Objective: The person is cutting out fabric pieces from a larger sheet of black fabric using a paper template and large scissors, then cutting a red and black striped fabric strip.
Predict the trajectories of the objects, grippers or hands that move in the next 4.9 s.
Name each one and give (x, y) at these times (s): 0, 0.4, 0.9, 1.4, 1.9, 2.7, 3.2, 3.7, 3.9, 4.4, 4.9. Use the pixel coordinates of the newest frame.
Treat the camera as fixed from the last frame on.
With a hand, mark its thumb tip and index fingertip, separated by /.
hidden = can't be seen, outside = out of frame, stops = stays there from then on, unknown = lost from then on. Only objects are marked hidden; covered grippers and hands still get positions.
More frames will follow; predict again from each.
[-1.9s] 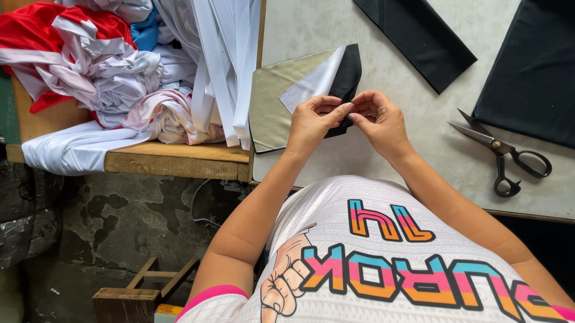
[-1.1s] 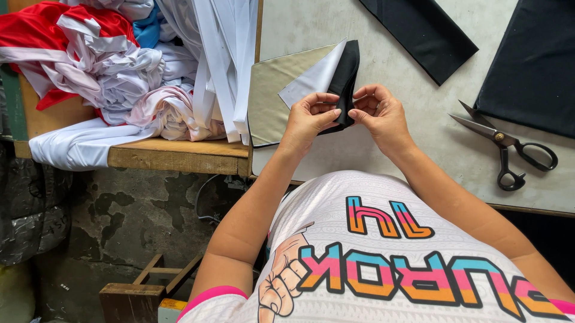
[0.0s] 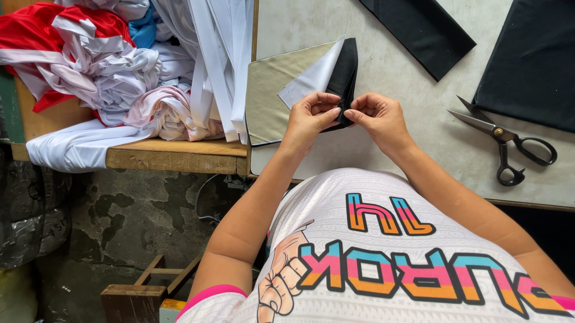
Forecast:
beige fabric template: (282, 88) (283, 88) (283, 87) (287, 85) (305, 95) (339, 90) outside outside outside hidden hidden
stack of black fabric rectangles: (343, 74) (346, 74) (345, 74) (346, 82) (354, 29) (354, 29) (354, 29) (354, 29) outside (336, 69) (335, 87)
small black fabric piece: (416, 25) (416, 25) (416, 25) (416, 25) (416, 25) (416, 25) (416, 25) (416, 25) (416, 25) (409, 7) (410, 4)
left hand: (340, 109)/(337, 97) (343, 112)/(338, 97) (336, 107)/(340, 98) (312, 119)/(330, 115) (300, 98)/(285, 65) (348, 53)/(354, 29) outside outside (343, 43)/(332, 3) (332, 107)/(326, 65) (340, 75)/(346, 34)
right hand: (346, 111)/(350, 108) (349, 110)/(350, 108) (349, 109)/(355, 108) (369, 116)/(358, 109) (345, 119)/(331, 111) (370, 37)/(371, 35) outside unknown

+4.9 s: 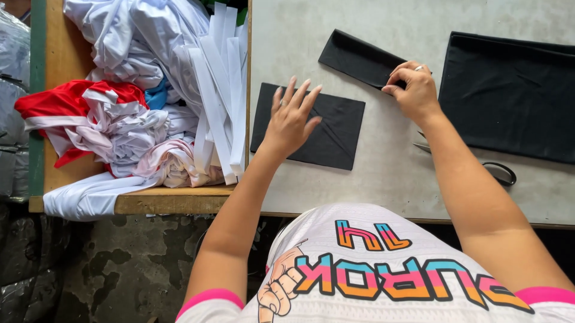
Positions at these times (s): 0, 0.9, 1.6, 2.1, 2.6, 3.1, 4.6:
small black fabric piece: (368, 65) (376, 67) (391, 36) (348, 85) (321, 83) (320, 66) (313, 126)
left hand: (319, 119)/(320, 88) (356, 55)/(357, 57) (358, 11)/(360, 11) (311, 54)/(319, 58) (328, 52)/(329, 53) (272, 80)/(273, 81) (301, 115)/(293, 88)
right hand: (384, 89)/(389, 86) (402, 61)/(403, 69) (429, 40)/(434, 38) (397, 72)/(400, 68) (333, 64)/(331, 56) (380, 89)/(372, 88) (384, 105)/(384, 99)

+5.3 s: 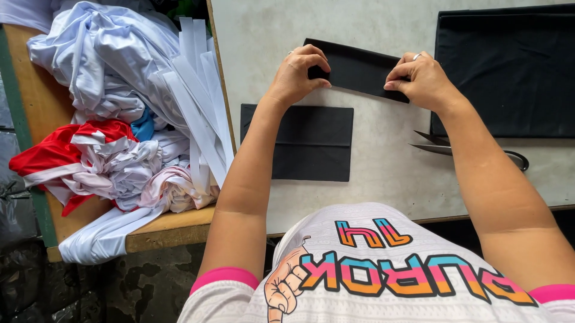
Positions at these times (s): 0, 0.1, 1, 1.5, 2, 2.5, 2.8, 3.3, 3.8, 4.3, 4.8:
small black fabric piece: (359, 70) (358, 71) (356, 74) (314, 76) (295, 143) stops
small black fabric piece: hidden hidden hidden (351, 77) (351, 77) (351, 77) (351, 77) (358, 70) (355, 68) (355, 75) (328, 52)
left hand: (329, 84)/(328, 74) (328, 86)/(326, 76) (332, 48)/(328, 52) (253, 65)/(255, 63) (250, 165)/(258, 165) (250, 173)/(258, 170) (258, 141)/(271, 137) (326, 83)/(327, 75) (325, 76)/(324, 77) (325, 59)/(323, 61) unknown
right hand: (385, 86)/(385, 89) (383, 92)/(386, 90) (378, 80)/(388, 76) (384, 67)/(377, 68) (350, 166)/(336, 164) (352, 176)/(339, 172) (377, 108)/(379, 99) (386, 94)/(390, 94) (386, 95)/(389, 92) (383, 85)/(388, 80) (384, 43)/(388, 38)

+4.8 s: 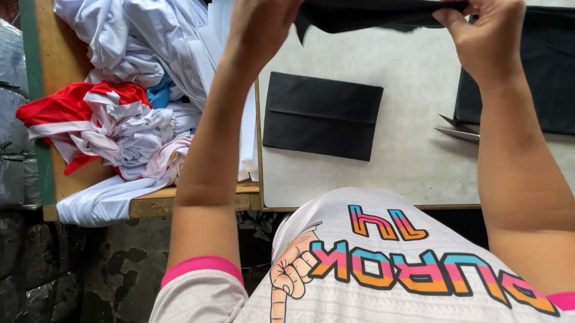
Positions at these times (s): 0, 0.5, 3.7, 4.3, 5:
small black fabric piece: (377, 14) (322, 109) (341, 35) (326, 112) (326, 83)
right hand: (431, 12)/(438, 5) (363, 142)/(360, 142) (415, 62)/(416, 64) (377, 148)/(369, 149) (338, 117)/(339, 80)

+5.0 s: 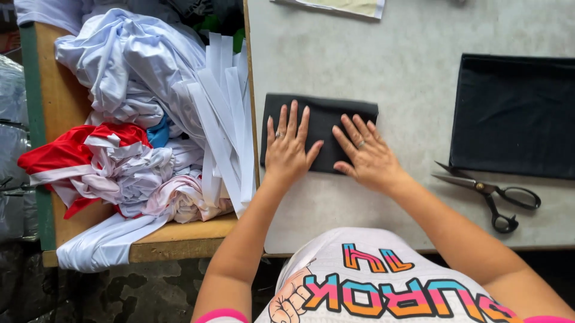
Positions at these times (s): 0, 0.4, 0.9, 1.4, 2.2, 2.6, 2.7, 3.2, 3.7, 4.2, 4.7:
beige fabric template: (341, 5) (341, 5) outside outside (331, 43) (333, 41) (331, 41) (332, 13) (289, 24) stops
small black fabric piece: (322, 133) (321, 65) (267, 48) (267, 48) (267, 48) (267, 48) (267, 48) hidden hidden hidden hidden
white fabric piece: (379, 9) (379, 9) (380, 9) outside (378, 36) (379, 49) (380, 49) (378, 7) outside stops
bundle of white fabric strips: hidden outside outside outside outside outside outside outside (337, 2) stops
large scissors: (482, 188) (482, 188) (482, 188) (482, 188) (482, 188) (482, 188) (482, 188) (482, 188) (482, 188) (482, 188) outside
large folded black fabric sheet: (516, 117) (516, 117) (516, 117) (516, 117) (516, 117) (516, 117) (516, 117) (516, 117) (516, 117) (551, 109) (517, 116)
left hand: (323, 141)/(307, 109) (325, 75)/(308, 39) (296, 2)/outside outside (320, 59)/(310, 21) (336, 54)/(325, 20) (336, 57)/(325, 23) (334, 22)/outside (311, 122)/(292, 95) (509, 132)/(525, 96) (493, 151)/(496, 117)
right hand: (334, 165)/(335, 129) (335, 99)/(336, 60) (378, 8)/outside unknown

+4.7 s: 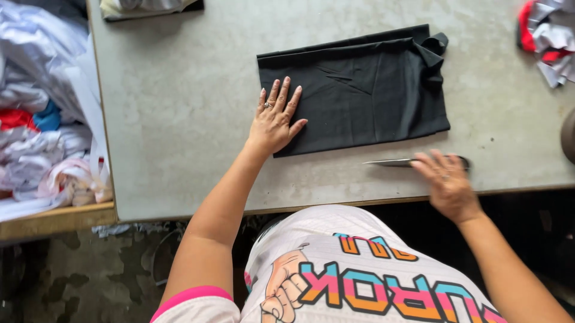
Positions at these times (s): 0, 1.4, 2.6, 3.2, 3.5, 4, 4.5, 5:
large scissors: (415, 162) (479, 149) stops
large folded black fabric sheet: (354, 92) (338, 94) (336, 88) (347, 97) (346, 105) stops
red and black striped fabric strip: (526, 29) hidden hidden (529, 30) (545, 6) (293, 91) (230, 125) (227, 112)
left hand: (305, 121)/(299, 88) (254, 74)/(251, 76) (289, 90)/(273, 60) (300, 110)/(273, 78) (302, 81)/(297, 68) outside (267, 6)/outside (261, 46)/(254, 38)
right hand: (436, 176)/(415, 163) (382, 52)/(383, 49) (373, 42)/(379, 28) (521, 43)/(542, 36) outside (339, 153)/(341, 139) (258, 194)/(261, 187) (260, 214)/(261, 210)

